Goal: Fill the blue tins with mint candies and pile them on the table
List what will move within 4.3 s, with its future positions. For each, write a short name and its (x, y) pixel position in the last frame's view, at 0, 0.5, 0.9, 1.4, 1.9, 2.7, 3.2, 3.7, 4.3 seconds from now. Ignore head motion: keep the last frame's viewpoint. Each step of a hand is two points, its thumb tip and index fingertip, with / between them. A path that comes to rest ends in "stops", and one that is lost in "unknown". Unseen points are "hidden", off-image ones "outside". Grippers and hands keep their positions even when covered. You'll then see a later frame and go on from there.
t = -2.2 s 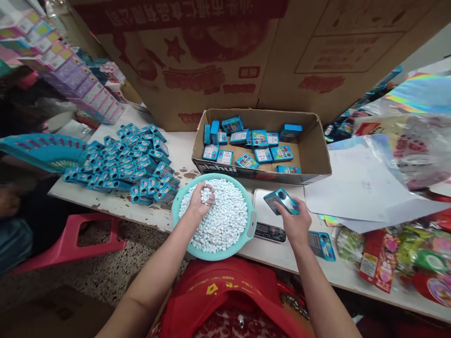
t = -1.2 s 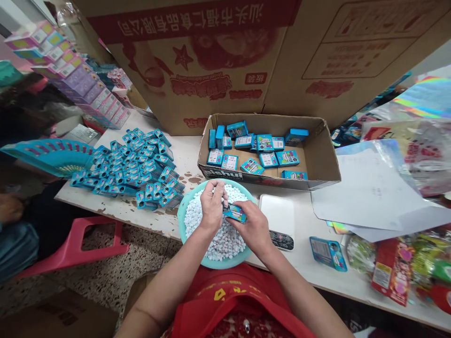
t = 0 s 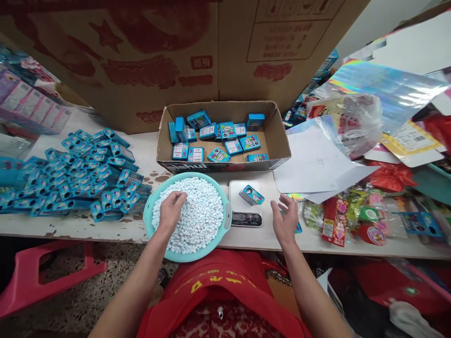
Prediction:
blue mint tin: (252, 195) (252, 195) (247, 190) (208, 202) (239, 193) (247, 195) (247, 195) (247, 195) (237, 192)
left hand: (186, 194)/(186, 196) (187, 192)/(188, 195) (191, 190)/(192, 193) (186, 188)/(193, 187) (182, 185)/(187, 191) (182, 187)/(186, 188) (188, 189)/(191, 188) (200, 187)/(202, 187) (201, 183)/(207, 187)
right hand: (273, 201)/(279, 196) (266, 207)/(271, 202) (246, 195)/(253, 190) (211, 207)/(208, 198) (236, 200)/(244, 191) (260, 209)/(265, 203) (263, 226)/(264, 222) (263, 226)/(264, 224) (235, 196)/(238, 187)

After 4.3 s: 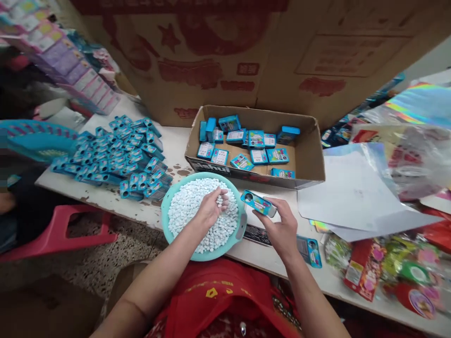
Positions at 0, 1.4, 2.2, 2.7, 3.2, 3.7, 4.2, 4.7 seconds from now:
blue mint tin: (259, 204) (161, 150) (172, 166) stops
blue mint tin: (310, 252) (310, 252) (269, 209) (268, 208) (268, 208) (271, 202) (160, 136) (165, 150)
left hand: (223, 186)/(228, 191) (168, 157)/(157, 144) (208, 188)/(207, 183) (223, 205)/(220, 196) (222, 202)/(219, 198) (228, 203)/(227, 185) (164, 142)/(155, 133) (166, 155)/(164, 151)
right hand: (257, 209)/(261, 199) (325, 245)/(348, 244) (269, 212)/(276, 206) (299, 231)/(301, 229) (289, 227)/(289, 225) (266, 208)/(272, 202) (249, 161)/(255, 156) (232, 157)/(241, 154)

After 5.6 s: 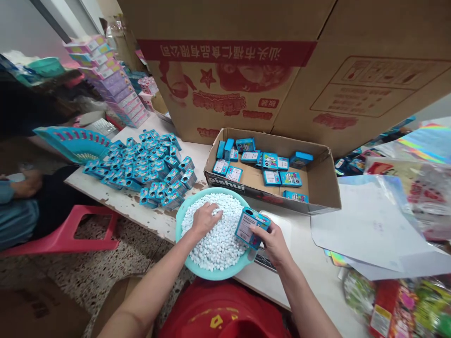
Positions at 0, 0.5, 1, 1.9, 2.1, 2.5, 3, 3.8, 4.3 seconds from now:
blue mint tin: (252, 228) (235, 234) (230, 234) (232, 230) (232, 230) (234, 227) (232, 226) (233, 230) (253, 234)
left hand: (219, 211)/(218, 209) (219, 203)/(216, 207) (219, 200)/(219, 206) (224, 195)/(222, 205) (224, 194)/(221, 202) (226, 195)/(225, 201) (223, 193)/(222, 197) (228, 198)/(227, 200) (230, 210)/(228, 206)
right hand: (251, 225)/(250, 218) (229, 240)/(234, 229) (224, 238)/(228, 226) (226, 233)/(230, 223) (227, 233)/(231, 223) (227, 232)/(230, 222) (226, 230)/(230, 221) (226, 232)/(231, 223) (246, 237)/(252, 227)

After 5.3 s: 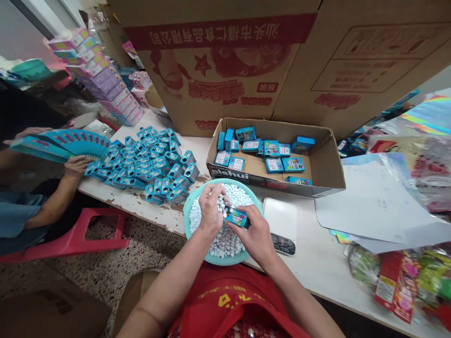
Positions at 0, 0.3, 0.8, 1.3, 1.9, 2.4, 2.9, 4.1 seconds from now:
blue mint tin: (236, 217) (238, 212) (240, 217) (240, 216) (293, 214) (289, 214) stops
blue mint tin: (237, 164) (237, 164) (237, 164) (237, 164) (237, 164) (240, 163) (269, 166) (329, 275)
left hand: (224, 184)/(221, 192) (226, 182)/(224, 191) (230, 181)/(226, 190) (231, 178)/(230, 188) (232, 186)/(231, 187) (241, 163)/(241, 158) (259, 170)/(254, 167) (234, 203)/(232, 201)
right hand: (231, 220)/(234, 211) (232, 217)/(236, 209) (234, 219)/(238, 209) (235, 217)/(240, 208) (291, 214)/(297, 209) (300, 221)/(310, 215) (304, 219)/(316, 206) (328, 276)/(332, 276)

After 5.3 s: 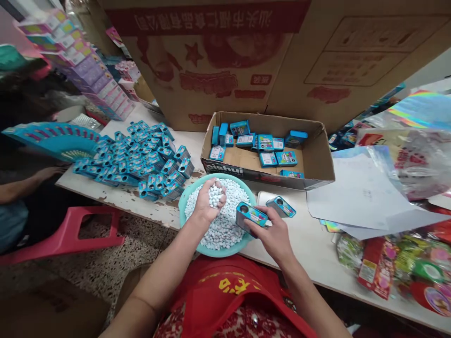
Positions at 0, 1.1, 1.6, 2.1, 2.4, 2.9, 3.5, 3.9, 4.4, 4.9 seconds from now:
blue mint tin: (252, 217) (236, 214) (238, 214) (236, 214) (242, 217) (264, 224) (255, 221) (237, 217) (231, 216) (232, 217)
left hand: (218, 179)/(218, 187) (229, 184)/(227, 190) (230, 184)/(230, 191) (229, 186)/(229, 189) (217, 182)/(220, 185) (232, 204)/(228, 198) (227, 197)/(224, 201) (218, 186)/(219, 192) (223, 184)/(222, 194) (224, 184)/(225, 193)
right hand: (247, 219)/(253, 210) (231, 217)/(235, 207) (231, 217)/(235, 207) (230, 216)/(235, 208) (237, 220)/(242, 210) (258, 227)/(263, 217) (249, 223)/(254, 213) (234, 221)/(239, 211) (227, 219)/(230, 209) (228, 219)/(231, 209)

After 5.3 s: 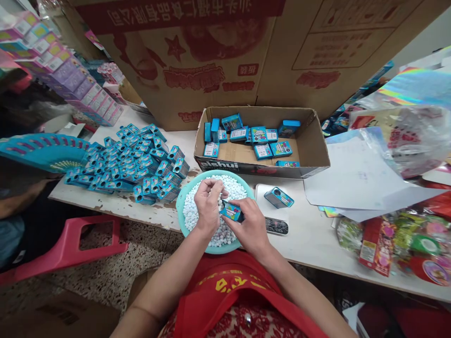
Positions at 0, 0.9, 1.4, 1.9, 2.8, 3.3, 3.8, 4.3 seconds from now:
blue mint tin: (279, 197) (279, 197) (279, 197) (279, 197) (236, 207) (271, 204) (282, 203) (282, 202)
blue mint tin: (230, 211) (228, 215) (310, 233) (315, 226) stops
left hand: (221, 182)/(220, 187) (220, 179)/(220, 181) (234, 200)/(230, 199) (218, 184)/(219, 188) (219, 172)/(221, 187) (216, 174)/(215, 188) (221, 177)/(219, 189) (217, 172)/(215, 183)
right hand: (225, 215)/(227, 204) (221, 221)/(225, 207) (306, 231)/(315, 226) (299, 217)/(323, 214) (231, 209)/(234, 199) (270, 207)/(275, 199) (288, 206)/(296, 199) (319, 224)/(322, 221)

